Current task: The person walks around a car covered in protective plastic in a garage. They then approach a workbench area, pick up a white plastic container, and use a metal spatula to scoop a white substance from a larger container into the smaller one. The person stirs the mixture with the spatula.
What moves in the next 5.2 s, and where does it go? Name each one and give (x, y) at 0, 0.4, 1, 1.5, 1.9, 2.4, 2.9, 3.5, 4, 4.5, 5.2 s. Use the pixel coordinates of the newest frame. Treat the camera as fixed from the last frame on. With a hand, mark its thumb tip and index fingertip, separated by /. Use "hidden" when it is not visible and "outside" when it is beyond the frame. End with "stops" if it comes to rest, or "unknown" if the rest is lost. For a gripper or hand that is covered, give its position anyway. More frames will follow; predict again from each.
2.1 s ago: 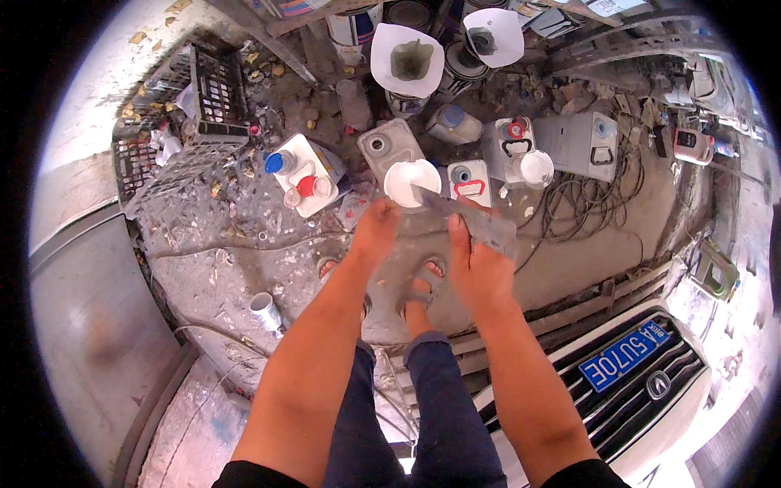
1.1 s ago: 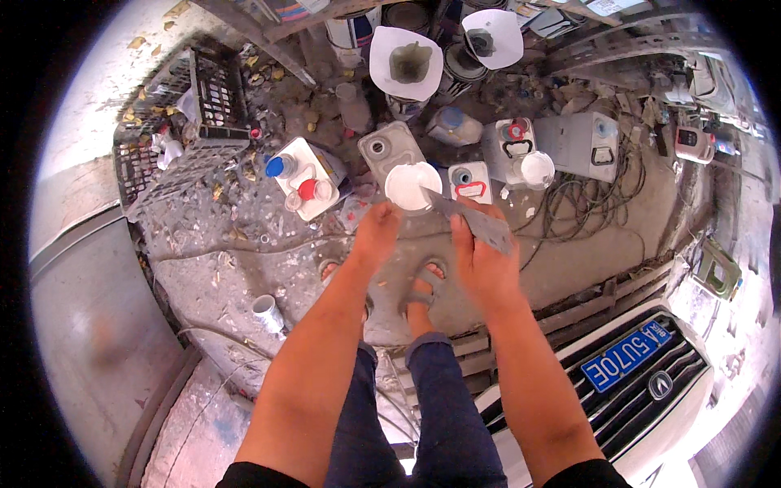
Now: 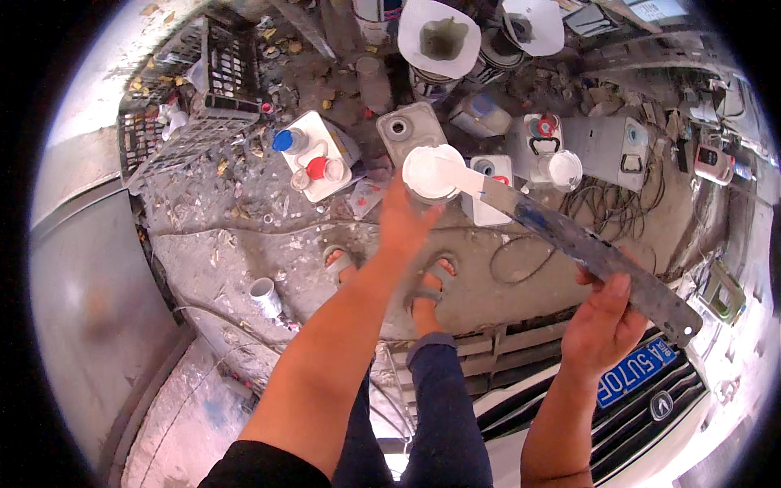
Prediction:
long metal spatula: (564, 237) (567, 246) (577, 271) (645, 310) (650, 261) (633, 246) (626, 238) (629, 242) (630, 242) (630, 242) (633, 236)
plastic cup of white paint: (433, 174) (424, 173) (429, 172) (491, 173) (539, 159) (543, 145) (543, 146) (546, 146) (548, 147) (550, 148) (560, 142)
left hand: (439, 207)/(404, 169) (445, 195)/(413, 159) (443, 196)/(421, 155) (496, 202)/(495, 153) (541, 187)/(540, 139) (541, 167)/(546, 127) (534, 165)/(545, 126) (537, 166)/(553, 130) (541, 166)/(556, 130) (540, 164)/(559, 130) (560, 171)/(566, 135)
right hand: (617, 281)/(617, 250) (611, 280)/(600, 257) (605, 309)/(610, 284) (663, 350)/(666, 329) (676, 312)/(675, 299) (653, 291)/(651, 284) (641, 262)/(638, 252) (636, 251)/(631, 241) (635, 249)/(628, 240) (634, 249)/(628, 241) (634, 240)/(631, 234)

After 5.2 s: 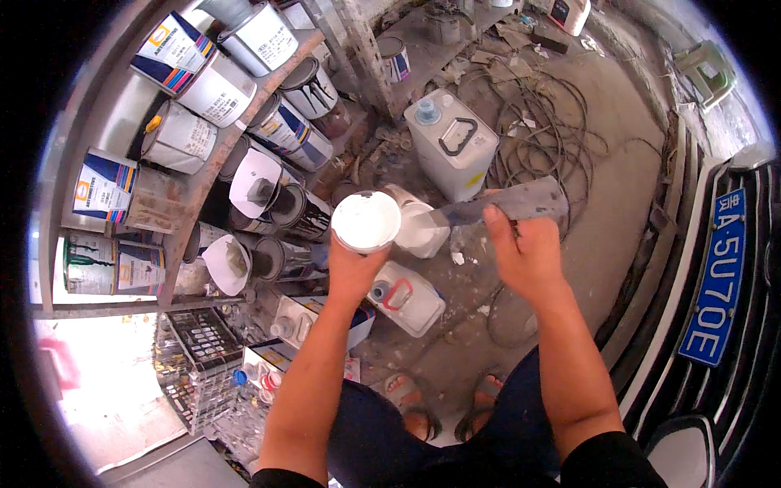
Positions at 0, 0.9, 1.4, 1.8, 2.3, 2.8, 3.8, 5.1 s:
long metal spatula: (488, 207) (439, 200) (453, 196) (444, 208) (456, 197) (445, 204) (439, 202) (440, 200)
right hand: (488, 212)/(489, 207) (434, 213)/(446, 206) (448, 202)/(459, 196) (439, 216)/(453, 210) (442, 208)/(455, 202) (441, 209)/(454, 207) (434, 210)/(450, 206) (434, 208)/(446, 203)

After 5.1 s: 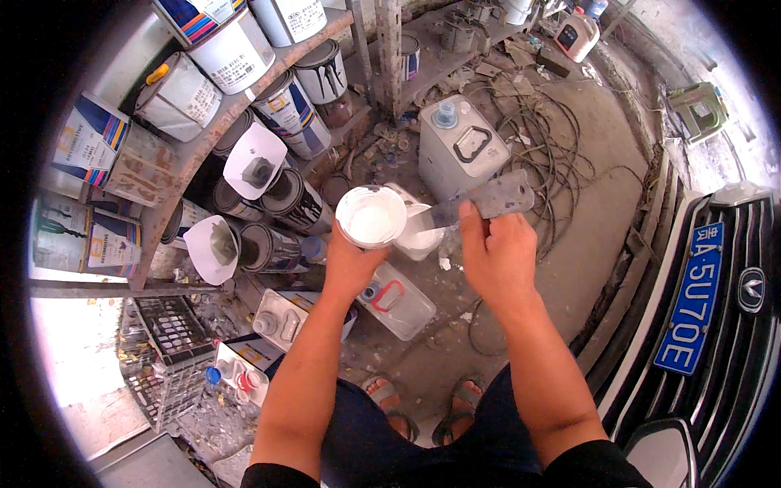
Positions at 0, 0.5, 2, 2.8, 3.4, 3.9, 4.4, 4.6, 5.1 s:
long metal spatula: (469, 205) (457, 213) (464, 207) (519, 208) (524, 211) (527, 215) (531, 220) (530, 219) (519, 223)
plastic cup of white paint: (371, 217) (371, 217) (370, 215) (369, 214) (371, 213) (378, 218) (372, 220) (361, 223) (323, 236)
left hand: (391, 240)/(363, 203) (387, 240)/(363, 204) (385, 240)/(359, 200) (385, 240)/(357, 202) (386, 239)/(358, 201) (387, 242)/(361, 206) (389, 243)/(363, 205) (382, 246)/(351, 210) (352, 258)/(323, 226)
right hand: (463, 212)/(473, 209) (451, 222)/(462, 217) (460, 216)/(469, 212) (529, 208)/(527, 208) (539, 210)/(534, 205) (546, 215)/(544, 203) (550, 219)/(547, 208) (558, 217)/(550, 214) (573, 219)/(564, 222)

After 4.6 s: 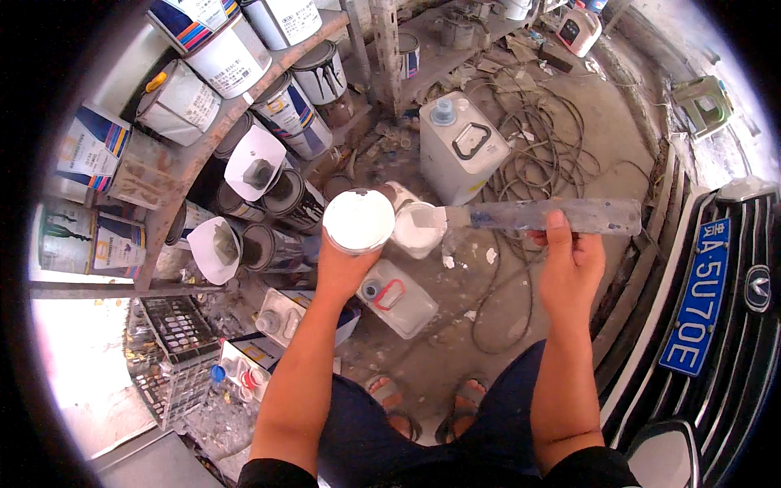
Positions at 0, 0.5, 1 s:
long metal spatula: (526, 216) (518, 220) (491, 168)
plastic cup of white paint: (359, 222) (321, 236) (307, 239)
left hand: (380, 245)/(349, 210) (350, 257)/(321, 226) (338, 259)/(309, 229)
right hand: (554, 213)/(547, 211) (572, 215)/(563, 218) (550, 194)/(541, 191)

